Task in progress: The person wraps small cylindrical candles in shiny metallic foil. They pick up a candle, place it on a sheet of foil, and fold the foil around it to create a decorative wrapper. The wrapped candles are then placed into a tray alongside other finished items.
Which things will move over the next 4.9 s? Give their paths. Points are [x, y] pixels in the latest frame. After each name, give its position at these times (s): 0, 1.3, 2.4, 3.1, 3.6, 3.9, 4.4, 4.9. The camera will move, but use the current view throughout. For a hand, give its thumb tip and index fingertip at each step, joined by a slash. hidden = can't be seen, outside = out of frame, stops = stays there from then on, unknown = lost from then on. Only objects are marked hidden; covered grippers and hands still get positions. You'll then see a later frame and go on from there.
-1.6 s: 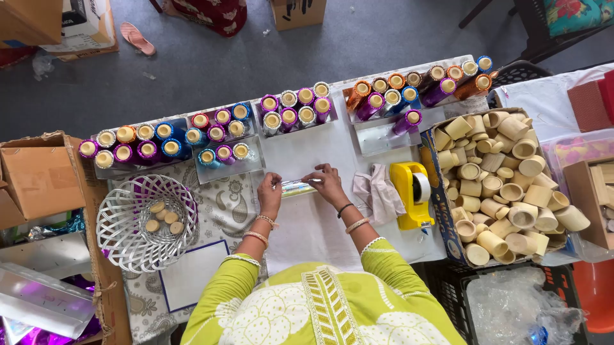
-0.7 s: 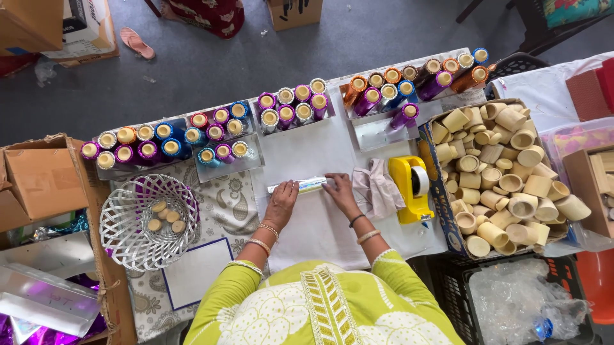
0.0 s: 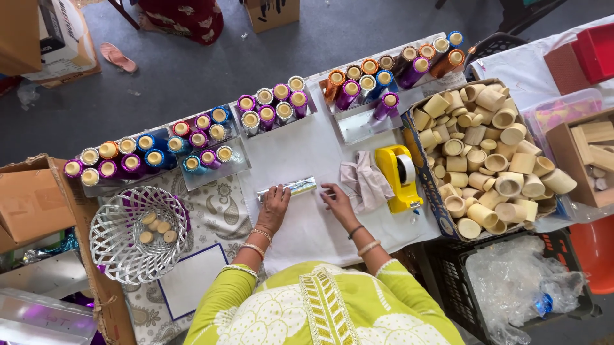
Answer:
left hand: [281, 200]/[287, 188] [280, 202]/[284, 199] [279, 194]/[279, 194] [278, 187]/[277, 185] [272, 184]/[272, 180] [268, 186]/[269, 181] [282, 198]/[287, 184] [279, 198]/[287, 182]
right hand: [321, 194]/[321, 186] [299, 195]/[294, 188] [296, 190]/[296, 189] [297, 180]/[294, 178] [295, 178]/[290, 176] [295, 178]/[290, 176] [296, 181]/[294, 172] [338, 172]/[338, 167]

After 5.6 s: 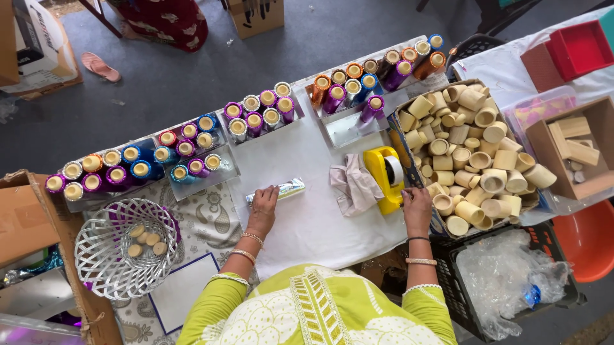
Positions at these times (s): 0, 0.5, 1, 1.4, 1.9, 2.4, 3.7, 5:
right hand: [403, 190]/[405, 189] [404, 198]/[406, 197] [406, 202]/[412, 198] [408, 205]/[412, 205] [406, 208]/[407, 208] [407, 208]/[408, 208] [281, 185]/[282, 182] [318, 175]/[319, 171]

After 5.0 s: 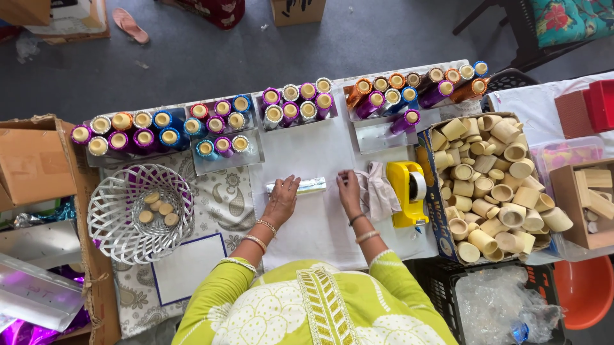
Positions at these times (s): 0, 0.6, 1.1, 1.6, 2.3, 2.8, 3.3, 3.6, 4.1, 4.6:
silver foil-wrapped candle: [296, 187] [310, 176] [303, 173] stops
left hand: [294, 198]/[299, 178] [306, 189]/[300, 172] [303, 182]/[303, 162] [303, 173]/[301, 165] [303, 171]/[302, 166] [302, 171]/[301, 163] [300, 171]/[301, 167] [299, 174]/[305, 167] [297, 173]/[299, 160] [300, 172]/[302, 162]
right hand: [338, 177]/[340, 174] [306, 187]/[314, 171] [305, 184]/[306, 163] [306, 183]/[309, 163] [308, 174]/[313, 161] [309, 173]/[314, 160] [306, 171]/[309, 157] [307, 170]/[308, 162] stops

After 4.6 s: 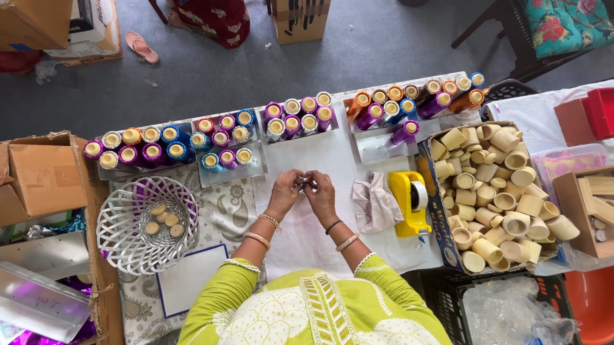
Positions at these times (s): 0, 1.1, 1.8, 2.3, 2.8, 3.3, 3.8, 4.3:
right hand: [306, 184]/[306, 175] [307, 184]/[307, 177] [307, 187]/[303, 182] [310, 196]/[303, 182] [312, 196]/[306, 185] [312, 192]/[310, 182] [323, 197]/[321, 186] [432, 229]/[435, 222]

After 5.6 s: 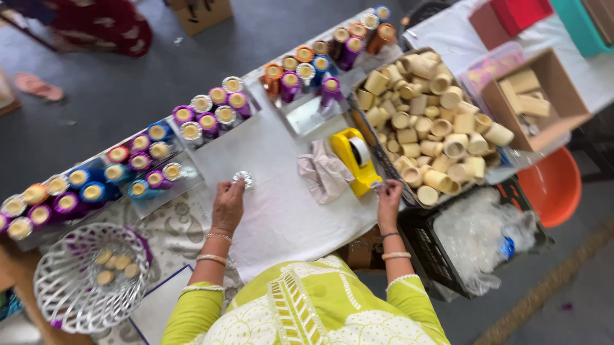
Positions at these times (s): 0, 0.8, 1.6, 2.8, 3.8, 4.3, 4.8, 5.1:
silver foil-wrapped candle: [242, 181] [244, 186] [241, 183] [246, 181] [250, 176] [247, 170] [241, 171] [237, 173]
left hand: [240, 189]/[242, 182] [243, 193]/[242, 182] [242, 196]/[239, 184] [246, 195]/[237, 178] [240, 184]/[232, 173] [250, 183]/[242, 161] [242, 180]/[241, 163] [239, 178]/[237, 165]
right hand: [379, 185]/[386, 181] [320, 209]/[320, 208] [242, 176]/[246, 174] [246, 178]/[251, 172] [258, 180]/[263, 156] [245, 179]/[247, 155] [245, 176]/[241, 160] [241, 174]/[235, 158]

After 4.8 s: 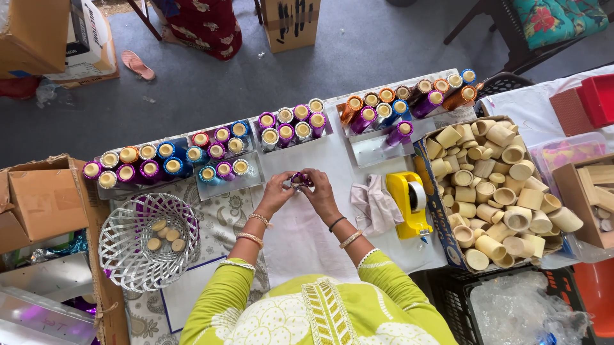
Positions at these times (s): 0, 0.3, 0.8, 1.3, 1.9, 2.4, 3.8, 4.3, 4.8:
left hand: [294, 189]/[298, 173] [292, 186]/[294, 174] [287, 182]/[288, 175] [291, 187]/[291, 177] [283, 185]/[286, 177] [289, 178]/[286, 177] [289, 190]/[295, 185] stops
right hand: [301, 187]/[303, 170] [298, 183]/[298, 167] [303, 189]/[300, 182] [299, 187]/[300, 182] [307, 190]/[296, 178] [302, 193]/[297, 182] [302, 192]/[298, 182] [299, 193]/[296, 180] [296, 198]/[292, 174]

